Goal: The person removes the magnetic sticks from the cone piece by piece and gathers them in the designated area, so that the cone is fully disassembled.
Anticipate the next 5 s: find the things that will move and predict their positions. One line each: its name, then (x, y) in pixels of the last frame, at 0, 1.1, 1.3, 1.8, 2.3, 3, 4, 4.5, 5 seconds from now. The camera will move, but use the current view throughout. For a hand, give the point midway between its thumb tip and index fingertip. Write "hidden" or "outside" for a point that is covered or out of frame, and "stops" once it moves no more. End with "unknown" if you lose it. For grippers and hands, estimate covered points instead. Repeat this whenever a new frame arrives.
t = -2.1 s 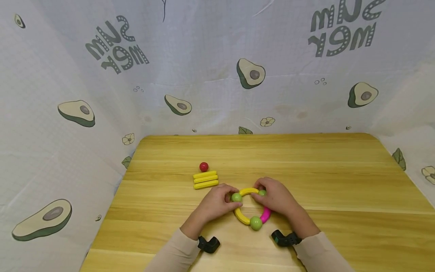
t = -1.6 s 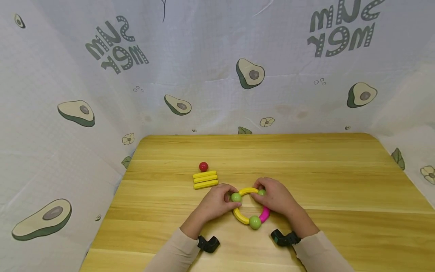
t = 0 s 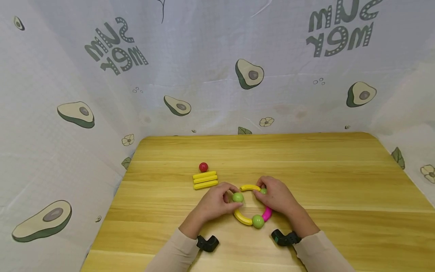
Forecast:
green magnetic ball: (238, 198) (191, 165) (191, 164) (193, 167) stops
green magnetic ball: (258, 221) (258, 221) (258, 221) (257, 221) (257, 221) (257, 221) (257, 221) (253, 219) (239, 214)
green magnetic ball: (264, 191) (264, 191) (264, 191) (264, 191) (263, 191) (263, 192) (263, 191) (264, 191) (266, 207)
curved yellow magnetic stick: (241, 218) (241, 218) (240, 218) (240, 218) (240, 218) (240, 218) (240, 218) (237, 214) (231, 200)
curved pink magnetic stick: (267, 213) (267, 213) (268, 213) (267, 214) (267, 214) (267, 214) (266, 213) (265, 212) (254, 219)
left hand: (249, 201) (200, 165) (199, 165) (200, 167) (200, 167) (200, 167) (199, 166) (190, 160) (210, 165)

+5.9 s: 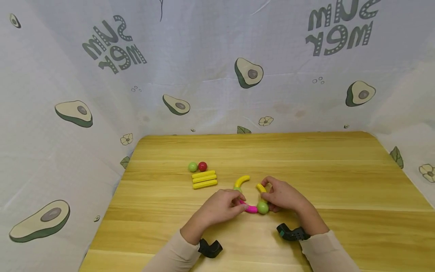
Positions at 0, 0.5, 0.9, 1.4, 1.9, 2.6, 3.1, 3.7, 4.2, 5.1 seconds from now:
green magnetic ball: (262, 207) (259, 207) (255, 207) (253, 208) (253, 210) (252, 210) (253, 210) (253, 210) (252, 212) (256, 224)
curved yellow magnetic stick: (262, 190) (261, 190) (259, 191) (258, 190) (277, 178) (290, 174) stops
curved yellow magnetic stick: (241, 180) (244, 177) (246, 176) (249, 176) (251, 177) (252, 178) (253, 178) (253, 178) (254, 180) (252, 191)
curved pink magnetic stick: (249, 209) (247, 206) (244, 204) (244, 205) (244, 207) (244, 207) (244, 207) (244, 206) (243, 207) (244, 217)
left hand: (255, 207) (261, 212) (263, 210) (263, 211) (263, 212) (263, 212) (263, 213) (263, 213) (262, 215) (255, 197)
right hand: (269, 194) (267, 193) (265, 192) (267, 190) (285, 178) (299, 175) (299, 175) (289, 173) (268, 184) (262, 194)

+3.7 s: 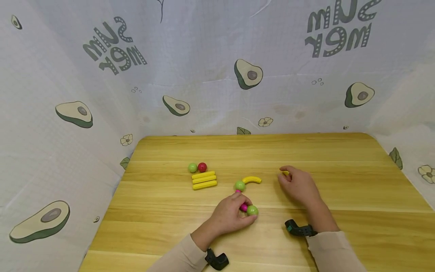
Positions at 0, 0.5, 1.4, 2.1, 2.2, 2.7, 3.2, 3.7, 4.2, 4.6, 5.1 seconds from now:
green magnetic ball: (240, 185) (241, 187) (240, 197) (241, 202) stops
green magnetic ball: (252, 211) (252, 213) (256, 225) (264, 225) (264, 225) (264, 225) (262, 227) stops
curved yellow magnetic stick: (252, 179) (254, 181) (251, 192) (251, 193) (251, 193) (251, 193) (252, 193) (252, 193) (253, 186) (261, 178) (282, 167)
curved pink magnetic stick: (243, 207) (243, 208) (243, 218) (250, 221) (250, 221) (250, 221) (248, 223) stops
left hand: (263, 214) (261, 216) (254, 198) (254, 204) stops
right hand: (289, 174) (268, 185) (262, 195) (262, 195) (262, 195) (262, 195) (263, 194) (263, 194) (265, 188) (273, 181) (294, 171)

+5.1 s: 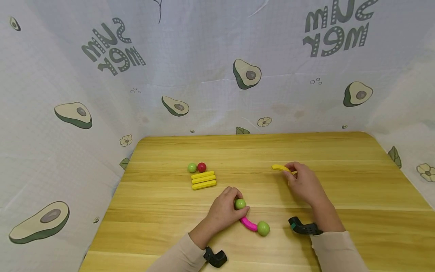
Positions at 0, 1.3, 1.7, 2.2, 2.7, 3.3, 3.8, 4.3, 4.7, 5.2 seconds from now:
green magnetic ball: (241, 204) (240, 204) (240, 204) (238, 203) (236, 194) (236, 192) (229, 182) (190, 162) (180, 164) (181, 167)
green magnetic ball: (263, 228) (263, 229) (264, 228) (265, 220) (263, 200) stops
curved yellow magnetic stick: (281, 167) (297, 175) (295, 174) (295, 172) (296, 177) stops
curved pink magnetic stick: (249, 224) (249, 225) (249, 224) (250, 220) (250, 206) (248, 204) (247, 203) stops
left hand: (253, 207) (253, 207) (254, 206) (253, 204) (250, 196) (248, 193) (240, 183) (198, 162) (188, 163) (188, 166)
right hand: (293, 171) (307, 178) (306, 178) (300, 173) (264, 201) (262, 207) stops

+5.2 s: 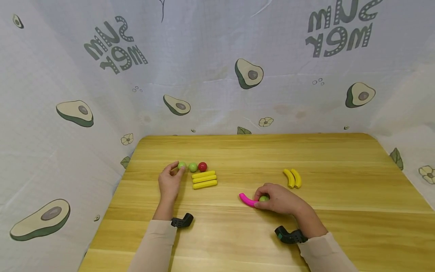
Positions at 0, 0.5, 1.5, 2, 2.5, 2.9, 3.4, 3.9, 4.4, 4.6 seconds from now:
green magnetic ball: (264, 199) (264, 200) (263, 200) (260, 208) (255, 213) (251, 218) (243, 220) (239, 203) stops
curved pink magnetic stick: (247, 201) (247, 200) (247, 197) (248, 196) (244, 200) (239, 206) (244, 203) (250, 196) (249, 189) (249, 188)
left hand: (189, 165) (190, 166) (189, 166) (183, 163) (197, 161) (222, 173) (233, 183) (248, 205) stops
right hand: (263, 206) (263, 205) (263, 205) (261, 200) (254, 195) (247, 200) (251, 202) (260, 194) (256, 189) (256, 189)

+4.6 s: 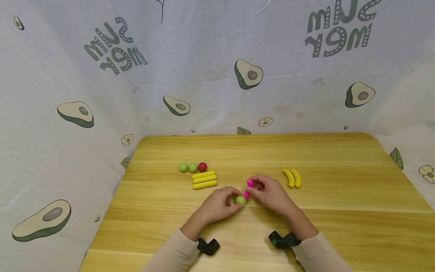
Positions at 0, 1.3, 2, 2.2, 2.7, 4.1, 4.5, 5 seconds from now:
green magnetic ball: (241, 200) (242, 201) (240, 201) (240, 201) (240, 201) (240, 200) (222, 177) (186, 169)
curved pink magnetic stick: (249, 188) (250, 188) (282, 168) (294, 166) (308, 173) (303, 177) stops
left hand: (251, 203) (251, 203) (249, 204) (249, 204) (249, 204) (249, 202) (230, 179) (194, 169)
right hand: (256, 189) (255, 187) (290, 164) (304, 160) (318, 169) (314, 175) stops

